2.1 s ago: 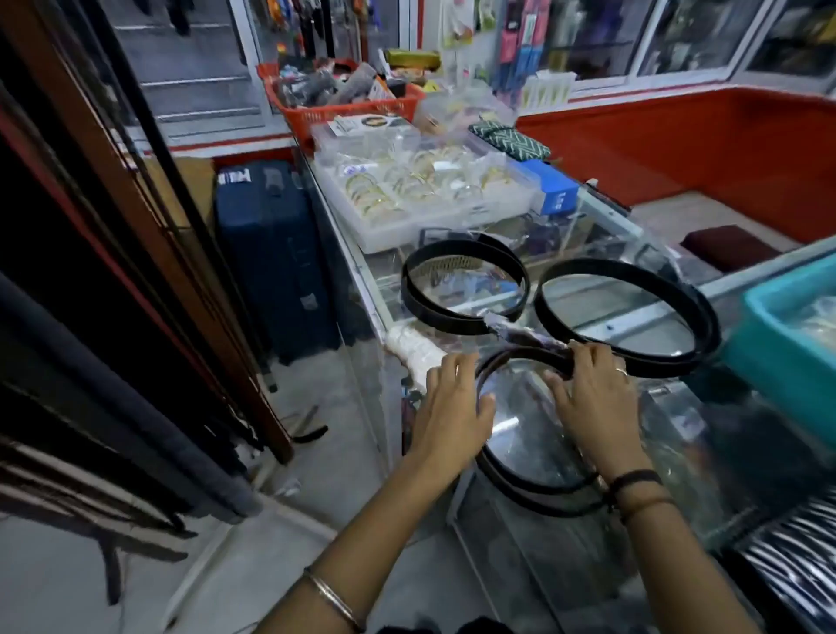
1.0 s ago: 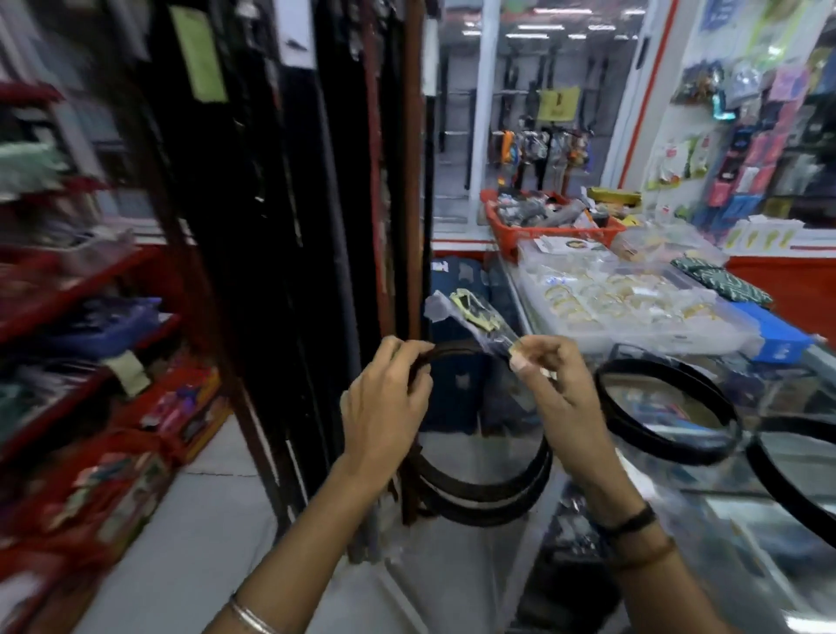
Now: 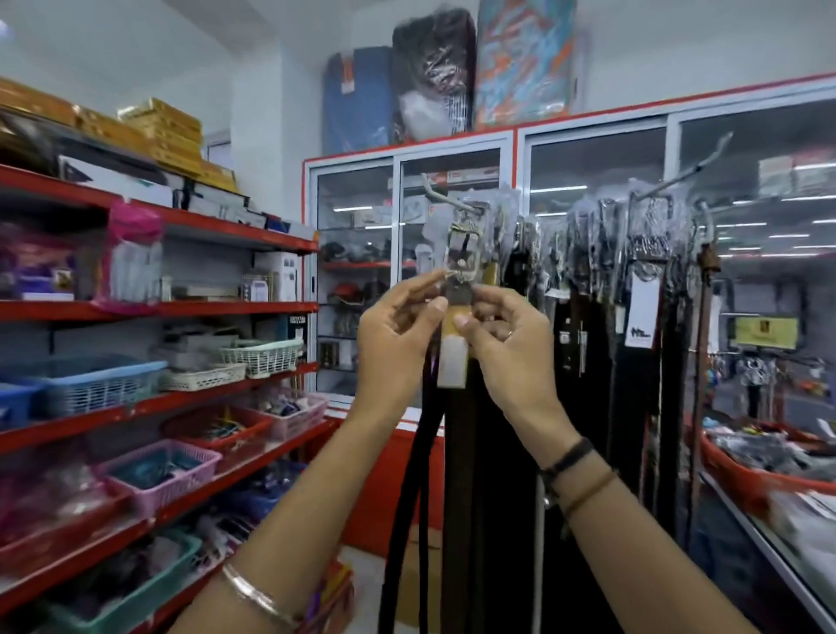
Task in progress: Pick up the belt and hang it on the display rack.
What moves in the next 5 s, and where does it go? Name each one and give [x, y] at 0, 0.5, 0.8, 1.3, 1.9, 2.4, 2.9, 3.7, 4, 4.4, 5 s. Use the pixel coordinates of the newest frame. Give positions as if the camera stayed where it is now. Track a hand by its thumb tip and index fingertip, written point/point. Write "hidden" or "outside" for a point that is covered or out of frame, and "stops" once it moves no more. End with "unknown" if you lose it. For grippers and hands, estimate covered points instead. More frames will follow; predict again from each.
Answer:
dark brown belt with yellow-white tag: [458, 431] [425, 376] [424, 380] [481, 416] stops
black belt with silver buckle: outside outside outside outside outside outside outside outside outside outside [790, 405]
left hand: [444, 302]/[444, 271] [421, 235]/[411, 203] [423, 256]/[416, 220] [461, 314]/[460, 289] outside outside outside outside [791, 467]/[790, 476] [790, 273]/[796, 212] [715, 199]/[710, 155]
right hand: [454, 313]/[462, 286] [428, 228]/[437, 201] [431, 253]/[441, 227] [517, 315]/[516, 285] outside outside outside outside outside [787, 317]/[833, 273] [737, 228]/[787, 197]

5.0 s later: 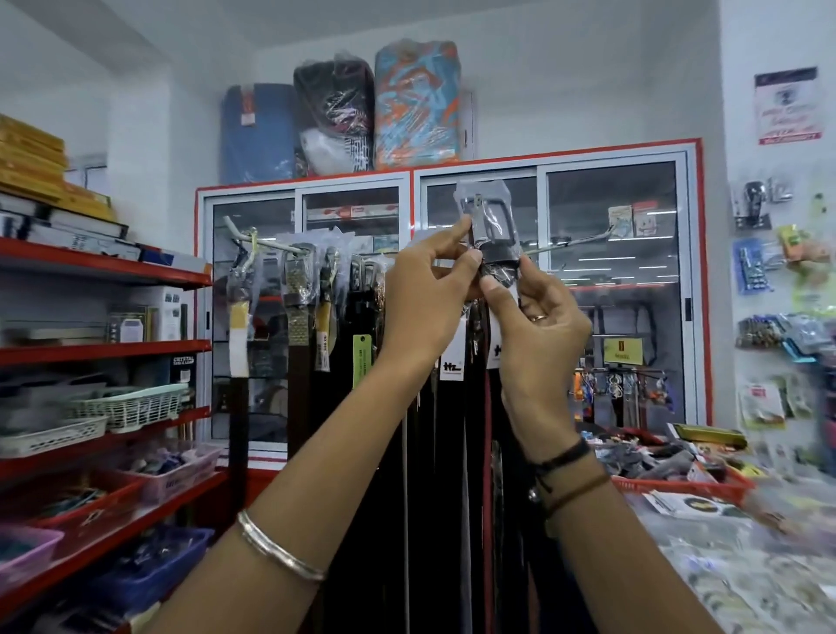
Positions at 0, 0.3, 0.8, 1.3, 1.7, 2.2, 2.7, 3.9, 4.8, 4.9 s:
black belt with silver buckle: [507, 438] [488, 438] [468, 572] [468, 572] [468, 572] [468, 572] [468, 572] [468, 572] hidden hidden
wide black belt with orange tag: outside outside outside outside outside outside outside [753, 592] [495, 410] [498, 412]
left hand: [472, 249]/[469, 210] [460, 278]/[455, 239] [490, 370]/[494, 343] outside outside outside outside [658, 432]/[634, 417] [471, 260]/[463, 212] [465, 261]/[455, 217]
right hand: [489, 275]/[524, 249] [472, 297]/[497, 276] [550, 376]/[552, 342] outside outside outside outside [686, 471]/[693, 425] [495, 285]/[508, 248] [489, 284]/[502, 249]

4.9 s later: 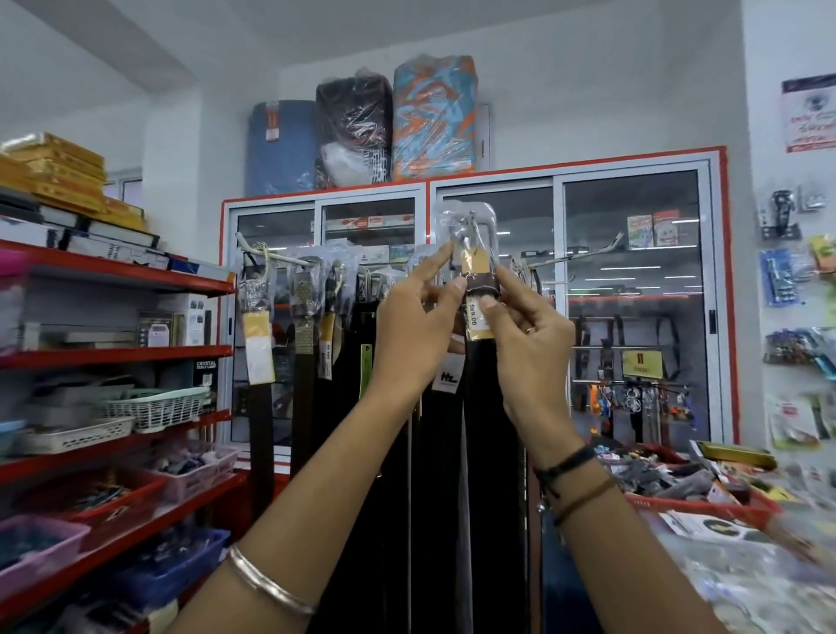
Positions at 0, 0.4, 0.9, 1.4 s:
wide black belt with orange tag: [486, 425] [491, 432] [448, 429] [446, 445]
left hand: [459, 277]/[450, 234] [457, 280]/[453, 253] [454, 304]/[453, 264] [256, 314]/[261, 281]
right hand: [482, 299]/[496, 265] [493, 317]/[497, 281] [465, 341]/[472, 298] [322, 420]/[324, 379]

